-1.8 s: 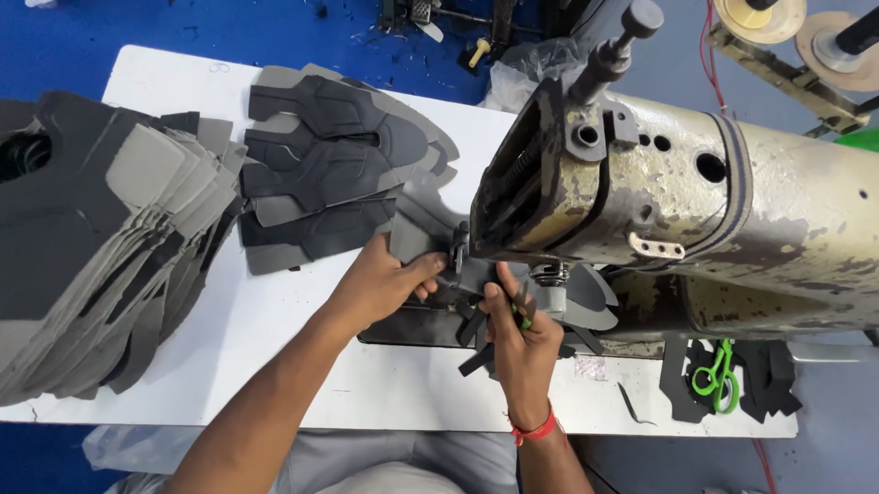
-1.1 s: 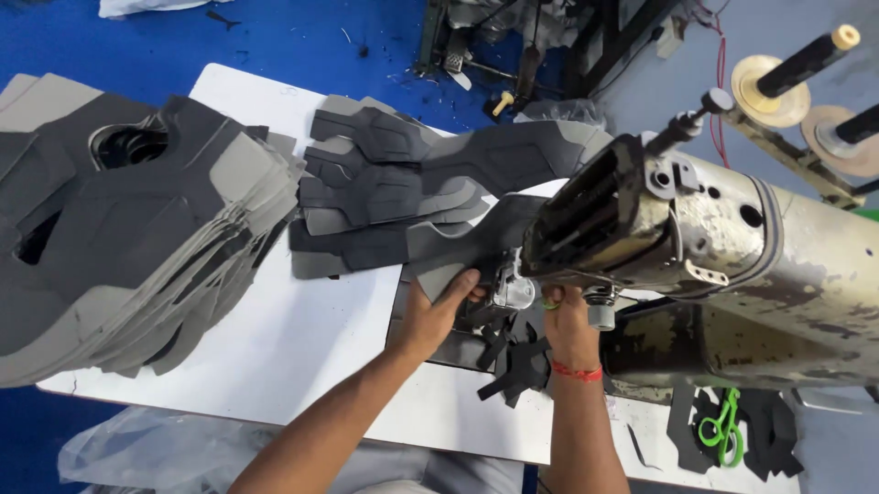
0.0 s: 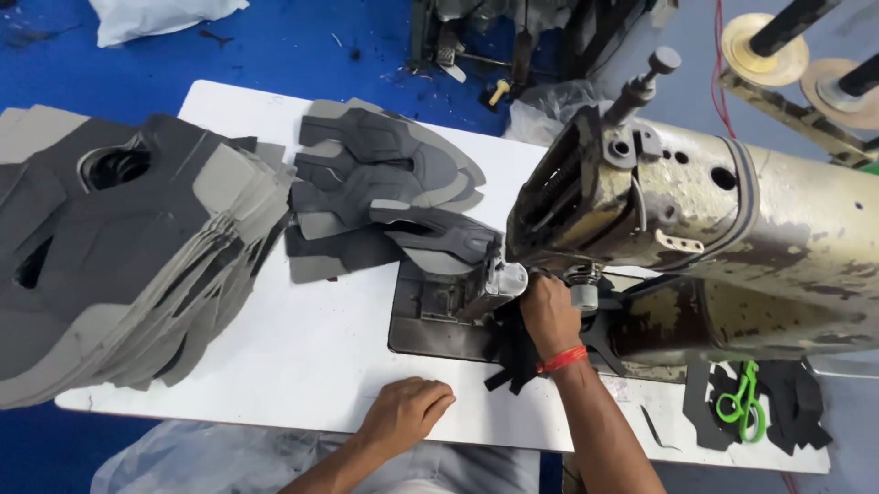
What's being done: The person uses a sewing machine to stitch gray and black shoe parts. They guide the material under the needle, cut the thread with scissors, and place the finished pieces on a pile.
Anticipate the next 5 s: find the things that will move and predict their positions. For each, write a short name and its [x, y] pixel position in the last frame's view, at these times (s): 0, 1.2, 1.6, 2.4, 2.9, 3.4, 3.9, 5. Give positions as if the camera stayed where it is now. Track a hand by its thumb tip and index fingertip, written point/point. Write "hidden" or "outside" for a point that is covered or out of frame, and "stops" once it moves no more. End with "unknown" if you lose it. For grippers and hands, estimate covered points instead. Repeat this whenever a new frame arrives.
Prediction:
gray and black shoe upper: [89, 226] [89, 226] [89, 226] [57, 207] [367, 322] [400, 416] [486, 387] [468, 377]
black Y-shaped strip: hidden [447, 401] [436, 425] [395, 415] [487, 377] [421, 391] [573, 418] hidden
green-handled thread snips: hidden [489, 429] [490, 456] [439, 453] [522, 420] [486, 459] [586, 451] [529, 405]
left hand: [449, 399]/[444, 397] [433, 411]/[435, 400] [227, 301]/[233, 283] [34, 223]/outside [347, 400]/[356, 379] [333, 449]/[346, 420] [455, 374]/[456, 348] [469, 368]/[462, 349]
right hand: [524, 287]/[529, 279] [458, 432]/[453, 434] [458, 457]/[476, 456] [408, 456]/[403, 448] [494, 417]/[475, 404] [465, 465]/[469, 451] [566, 440]/[564, 445] [503, 384]/[503, 363]

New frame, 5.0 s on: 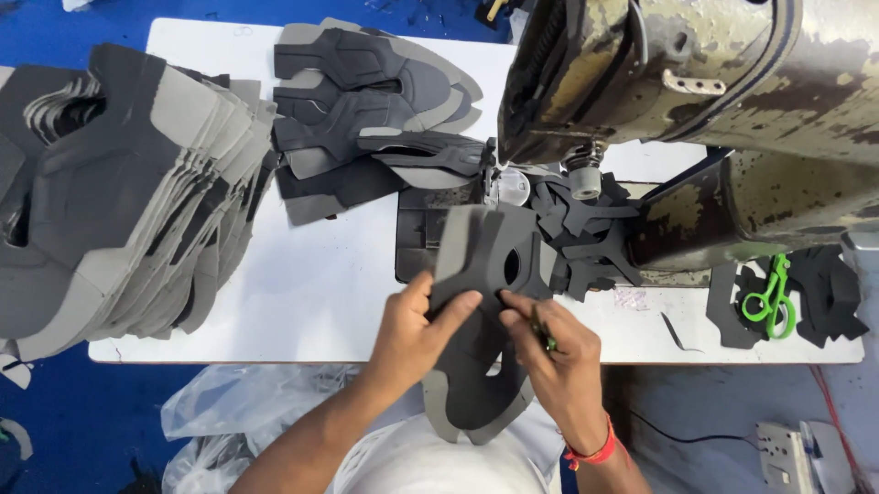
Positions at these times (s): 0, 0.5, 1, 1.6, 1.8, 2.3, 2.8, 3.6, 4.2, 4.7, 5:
gray and black shoe upper: [481, 316] [471, 313] [470, 314] [470, 314] [470, 314] [475, 317] [494, 321] [498, 334] [502, 312] [502, 292] [501, 284]
green-handled thread snips: [544, 333] [545, 319] [541, 318] [535, 316] [543, 314] [539, 316] [568, 321] [571, 362] [565, 352] [569, 311] [573, 305]
left hand: [476, 303]/[469, 285] [444, 282]/[442, 272] [448, 282]/[442, 269] [447, 284]/[442, 269] [446, 283]/[442, 269] [459, 294]/[452, 281] [481, 302]/[477, 283] [493, 315]/[493, 296] [489, 264]/[483, 263] [491, 217]/[486, 225] [492, 209]/[482, 220]
right hand: [515, 315]/[513, 293] [513, 317]/[502, 295] [512, 316]/[499, 295] [498, 315]/[494, 297] [511, 309]/[497, 299] [498, 317]/[491, 304] [522, 321]/[521, 308] [526, 354]/[525, 343] [524, 342]/[526, 319] [527, 308]/[528, 285] [527, 302]/[529, 278]

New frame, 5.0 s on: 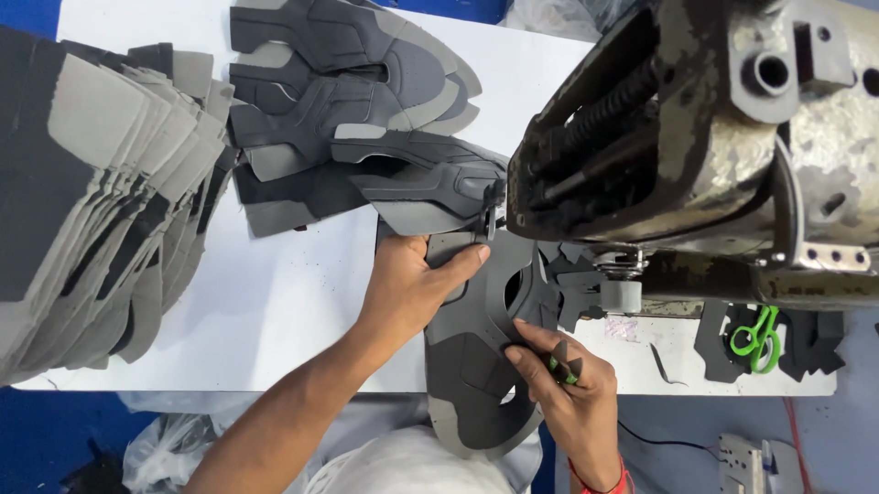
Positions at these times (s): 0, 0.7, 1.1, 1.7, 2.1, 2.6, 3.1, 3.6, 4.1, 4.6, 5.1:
gray and black shoe upper: [485, 336] [491, 333] [487, 323] [468, 291] [453, 281] [449, 283] [438, 288] [433, 283] [442, 269] [489, 280] [491, 260]
green-handled thread snips: [564, 365] [575, 335] [572, 314] [567, 285] [550, 286] [553, 288] [557, 282] [551, 280] [551, 284] [595, 378] [620, 339]
left hand: [482, 253]/[469, 261] [477, 288]/[463, 265] [469, 276]/[453, 278] [480, 224]/[481, 211] [481, 202]/[473, 152] [496, 260]/[478, 193] [492, 256]/[482, 183] [481, 269]/[495, 184] [483, 245]/[499, 165] [482, 229]/[459, 162] [479, 229]/[434, 181]
right hand: [513, 355]/[518, 325] [520, 334]/[527, 305] [520, 315]/[526, 295] [517, 285]/[529, 279] [500, 277]/[512, 282] [503, 280]/[515, 273] [515, 273]/[514, 266] [501, 271]/[509, 265] [508, 274]/[511, 285] [557, 347]/[551, 337] [567, 316]/[580, 298]

